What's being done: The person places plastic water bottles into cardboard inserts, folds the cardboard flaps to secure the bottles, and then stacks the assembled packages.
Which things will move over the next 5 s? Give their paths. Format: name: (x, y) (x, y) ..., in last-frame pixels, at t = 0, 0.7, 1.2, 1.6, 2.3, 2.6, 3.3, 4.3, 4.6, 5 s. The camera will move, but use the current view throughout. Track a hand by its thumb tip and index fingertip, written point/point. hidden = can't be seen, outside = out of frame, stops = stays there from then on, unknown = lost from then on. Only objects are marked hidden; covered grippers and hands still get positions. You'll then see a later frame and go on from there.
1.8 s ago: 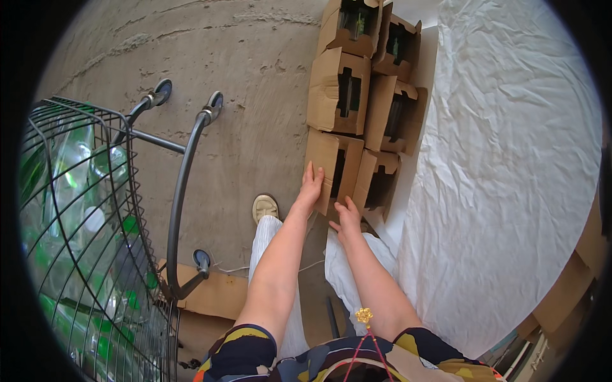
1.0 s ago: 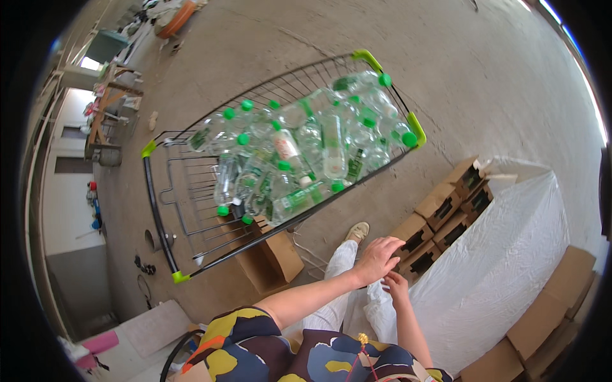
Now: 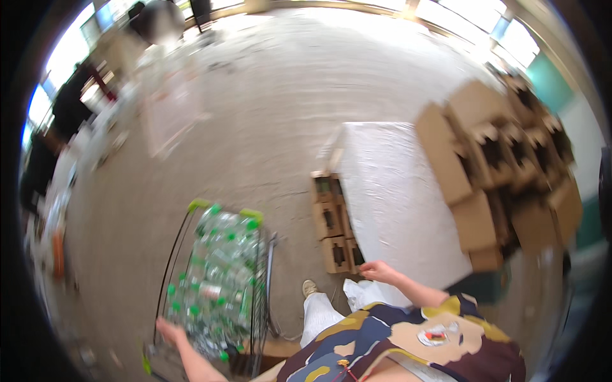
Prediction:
clear water bottle with green cap: (171, 313) (174, 291) (367, 255) (381, 259) (387, 259) (387, 259) (387, 248) (421, 256) (424, 256) (412, 261)
brown cardboard box with flaps: (519, 94) (519, 94) (519, 94) (519, 94) (575, 122) (541, 131) (425, 244) (402, 250) stops
left hand: (172, 327)/(159, 317) (184, 287)/(169, 278) (372, 253)/(364, 247) (388, 259)/(375, 255) (396, 257)/(384, 254) (393, 260)/(388, 257) (378, 237)/(382, 234) (432, 241)/(422, 237) (436, 239)/(417, 227) (419, 244)/(397, 227)
right hand: (363, 273)/(359, 270) (380, 269)/(377, 263) (467, 235)/(465, 228) (575, 174)/(580, 169) (595, 144)/(592, 150) (588, 159)/(581, 164) (463, 259)/(466, 251) (430, 288)/(432, 289) stops

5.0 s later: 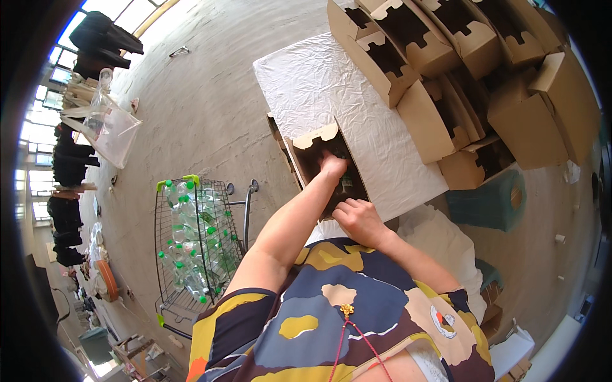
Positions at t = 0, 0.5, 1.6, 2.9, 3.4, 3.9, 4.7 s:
brown cardboard box with flaps: (327, 172) (340, 163) (344, 163) (348, 164) (347, 166) (335, 167) (325, 171)
clear water bottle with green cap: hidden hidden (190, 275) (161, 248) (257, 164) (346, 163) hidden
left hand: (350, 161)/(321, 147) (364, 155)/(359, 144) (189, 268)/(180, 265) (153, 249)/(145, 242) (251, 159)/(237, 131) (360, 169)/(345, 139) (329, 160)/(315, 159)
right hand: (342, 219)/(344, 219) (347, 207)/(347, 204) (362, 199)/(362, 188) (357, 204)/(356, 194) (346, 214)/(348, 202) (340, 211)/(343, 211) (334, 206)/(338, 203)

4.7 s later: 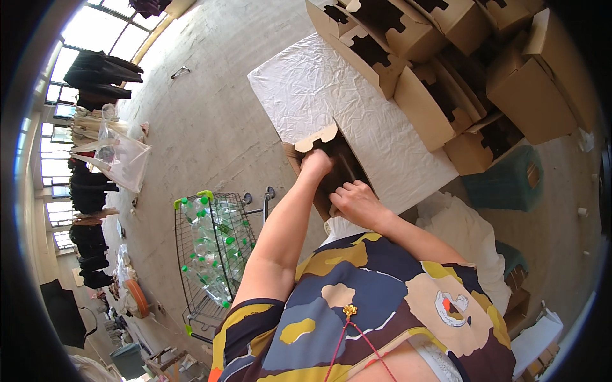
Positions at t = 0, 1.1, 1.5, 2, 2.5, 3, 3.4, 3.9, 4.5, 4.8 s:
brown cardboard box with flaps: (330, 172) (324, 171) (326, 171) (329, 170) (335, 169) (339, 169) (340, 172) (290, 201) (263, 241) (277, 239)
left hand: (334, 160)/(321, 160) (340, 190)/(325, 159) (332, 174)/(314, 151) (345, 182)/(335, 159) (336, 174)/(306, 158) (333, 173)/(318, 169) (345, 183)/(320, 171) (307, 221)/(286, 198) (279, 257)/(271, 252) (292, 255)/(283, 251)
right hand: (340, 205)/(343, 203) (355, 188)/(345, 156) (350, 183)/(344, 159) (355, 180)/(355, 157) (353, 174)/(357, 156) (355, 176)/(361, 164) (360, 183)/(367, 169) (321, 219)/(336, 202) (283, 253)/(296, 236) (295, 249)/(307, 236)

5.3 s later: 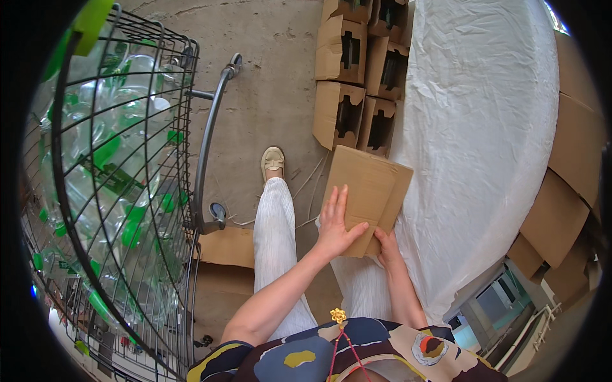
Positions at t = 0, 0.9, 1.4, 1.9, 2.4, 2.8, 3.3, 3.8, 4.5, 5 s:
brown cardboard box with flaps: (365, 201) (341, 196) (347, 170) (343, 169) (343, 169) (343, 169) (343, 169) (343, 169) hidden hidden
clear water bottle with green cap: hidden hidden hidden hidden (58, 265) (58, 265) (54, 234) (56, 258) hidden (555, 245)
brown cardboard box with flaps: (586, 287) (586, 287) (586, 287) (586, 287) (586, 287) (586, 287) (586, 287) (586, 287) (586, 287) (584, 258)
left hand: (366, 227)/(342, 188) (347, 208)/(345, 185) (329, 176)/(313, 157) (326, 178)/(312, 161) (357, 221)/(351, 195) (113, 323)/(63, 300) (52, 223)/(42, 217) (58, 231)/(52, 230) unknown
right hand: (375, 228)/(376, 213) (344, 217)/(331, 213) (353, 184)/(341, 183) (341, 189)/(336, 191) (318, 212)/(313, 207) (363, 220)/(357, 202) (400, 243)/(394, 220) (417, 259)/(416, 240) (590, 266)/(596, 253) unknown

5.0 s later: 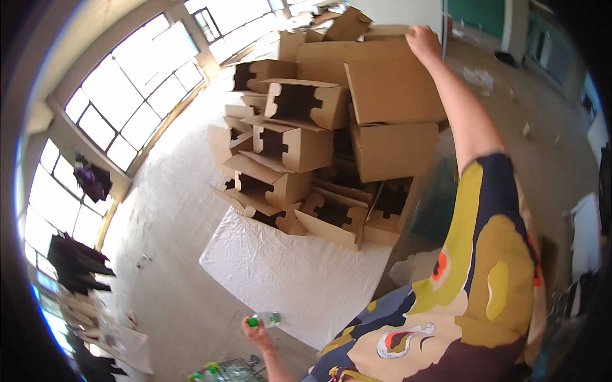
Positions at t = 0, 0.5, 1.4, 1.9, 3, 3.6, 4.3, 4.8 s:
clear water bottle with green cap: (265, 321) (264, 312) (265, 315) (267, 318) (253, 354) (365, 286) (358, 274) (346, 289)
brown cardboard box with flaps: (394, 81) (400, 87) (395, 85) (331, 188) (289, 307) (294, 304) (298, 299) (294, 303)
left hand: (261, 321)/(251, 317) (256, 311)/(246, 309) (256, 312)/(246, 308) (262, 315)/(255, 310) (217, 342)/(223, 335) (306, 314)/(293, 300) (319, 313)/(314, 308) (323, 321)/(323, 314)
right hand: (409, 34)/(412, 28) (429, 8)/(434, 6) (413, 40)/(411, 34) (358, 70)/(353, 63) (303, 320)/(298, 313) (358, 306)/(357, 283) (355, 288)/(355, 274) (331, 322)/(321, 315)

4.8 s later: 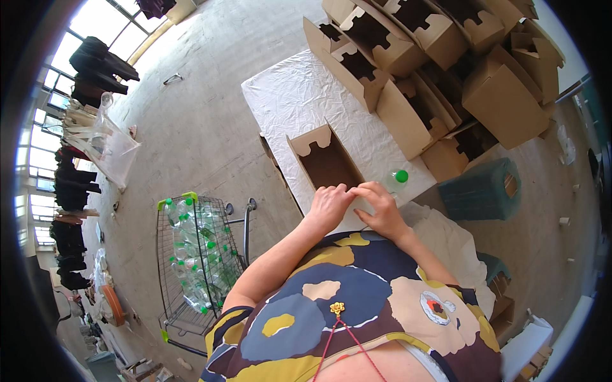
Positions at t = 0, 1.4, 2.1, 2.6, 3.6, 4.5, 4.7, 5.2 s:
clear water bottle with green cap: (394, 182) (394, 182) (396, 183) (371, 150) hidden hidden hidden hidden
clear water bottle with green cap: hidden hidden hidden hidden (181, 306) (194, 301) (196, 300) (181, 295)
left hand: (345, 202)/(350, 195) (310, 144)/(315, 121) (322, 182)/(303, 154) (319, 185)/(300, 156) (323, 180)/(305, 152) (210, 299)/(201, 307) (212, 299)/(202, 309) (188, 296)/(191, 297)
right hand: (358, 207)/(357, 193) (347, 205)/(348, 199) (387, 190)/(404, 169) (362, 153)/(380, 121) (332, 160)/(337, 149) (326, 147)/(325, 138) (309, 154)/(307, 146) (268, 185)/(259, 178)

